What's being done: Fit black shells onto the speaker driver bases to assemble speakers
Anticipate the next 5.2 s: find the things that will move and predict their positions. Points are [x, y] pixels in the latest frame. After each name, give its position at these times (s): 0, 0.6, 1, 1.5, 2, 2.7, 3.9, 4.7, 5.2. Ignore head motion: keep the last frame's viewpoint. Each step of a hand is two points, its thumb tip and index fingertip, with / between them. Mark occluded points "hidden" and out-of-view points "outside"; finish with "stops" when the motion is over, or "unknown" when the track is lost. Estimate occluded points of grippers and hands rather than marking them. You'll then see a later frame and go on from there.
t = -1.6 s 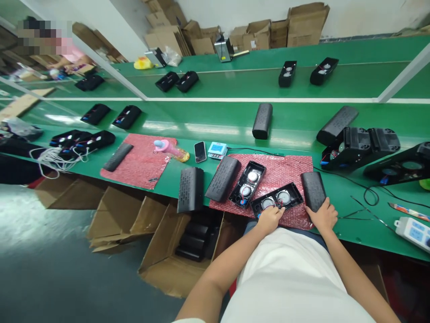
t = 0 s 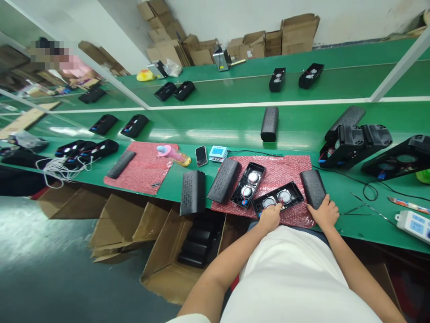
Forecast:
black speaker shell: [313, 188] [313, 189] [313, 188] [313, 189] [313, 188] [313, 188] [311, 180] [274, 200] [275, 200]
left hand: [276, 214]/[280, 207] [276, 212]/[279, 207] [276, 213]/[279, 210] [276, 212]/[279, 210] [276, 213]/[279, 210] [276, 213]/[280, 212] [276, 222]/[280, 220] [262, 222]/[258, 211] [262, 216]/[256, 206]
right hand: [309, 203]/[329, 195] [309, 203]/[329, 195] [309, 203]/[329, 195] [309, 203]/[329, 195] [309, 203]/[330, 195] [309, 203]/[329, 195] [313, 202]/[321, 181] [295, 195]/[278, 186] [296, 198]/[278, 185]

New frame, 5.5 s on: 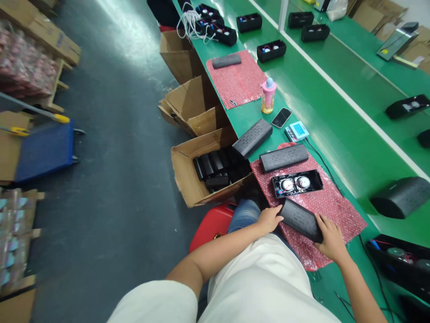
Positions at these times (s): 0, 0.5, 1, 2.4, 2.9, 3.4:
black speaker shell: [217, 181] [217, 181] [217, 181] [217, 181] [213, 177] [209, 171]
left hand: [282, 218]/[282, 205] [281, 217]/[283, 205] [276, 218]/[280, 211] [221, 171]/[221, 171] unknown
right hand: [318, 239]/[316, 214] [318, 234]/[313, 212] [311, 237]/[307, 212] [240, 138]/[237, 129] unknown

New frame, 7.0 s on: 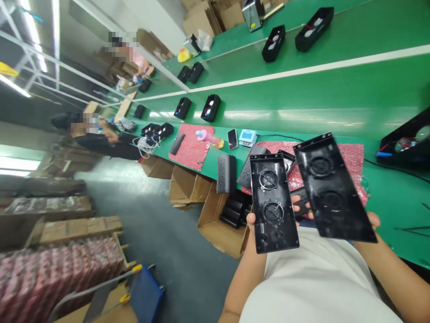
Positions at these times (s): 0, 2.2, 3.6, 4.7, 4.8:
black speaker shell: [273, 202] [279, 168] [256, 193] [255, 183] [257, 179]
left hand: [252, 215]/[291, 199] [282, 187]/[272, 164] [248, 208]/[255, 173] unknown

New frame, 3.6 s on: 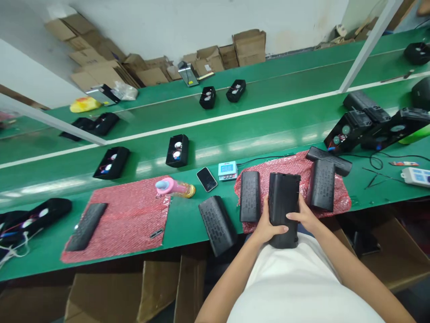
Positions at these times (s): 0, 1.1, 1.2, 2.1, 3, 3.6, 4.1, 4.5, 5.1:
black speaker shell: [284, 209] [292, 191] [288, 188] [264, 212] [272, 210] [277, 215] [291, 201] [288, 210] [299, 200]
right hand: [285, 212]/[287, 189] [301, 214]/[295, 184] [299, 214]/[302, 184] [265, 248]/[259, 202] [265, 240]/[259, 207] [279, 219]/[284, 189] [293, 203]/[300, 180] [289, 207]/[300, 188] [301, 197]/[305, 180]

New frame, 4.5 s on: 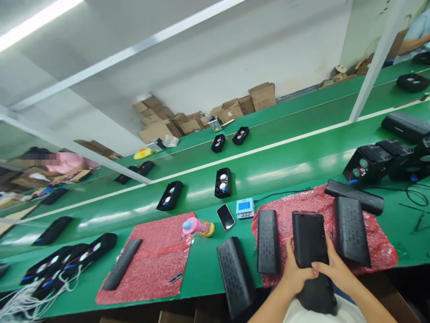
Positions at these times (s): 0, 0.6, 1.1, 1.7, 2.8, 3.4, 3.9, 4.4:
black speaker shell: [312, 259] [324, 247] [334, 241] stops
left hand: [317, 274]/[292, 236] [332, 262]/[302, 230] [344, 254]/[312, 225] stops
right hand: [313, 257]/[323, 230] [325, 244]/[328, 220] [337, 238]/[334, 212] [335, 241]/[332, 214] [343, 252]/[335, 216] stops

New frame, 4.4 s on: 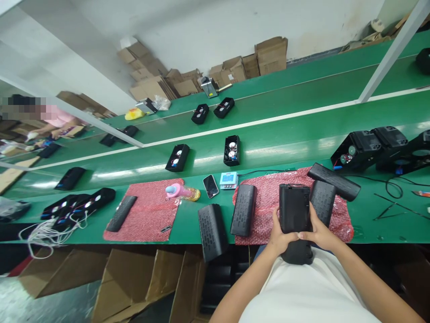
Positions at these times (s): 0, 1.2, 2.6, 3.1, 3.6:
black speaker shell: [322, 203] [322, 203] [315, 205] [311, 215] [299, 205]
black speaker shell: [295, 223] [294, 221] [279, 123] [281, 130] [281, 130]
left hand: [299, 236]/[280, 208] [299, 237]/[278, 209] [276, 147]/[268, 132] [264, 165]/[258, 155] [247, 203]/[231, 194]
right hand: [298, 233]/[307, 199] [295, 227]/[305, 199] [325, 186]/[328, 184] [315, 203]/[318, 204] [297, 199]/[307, 193]

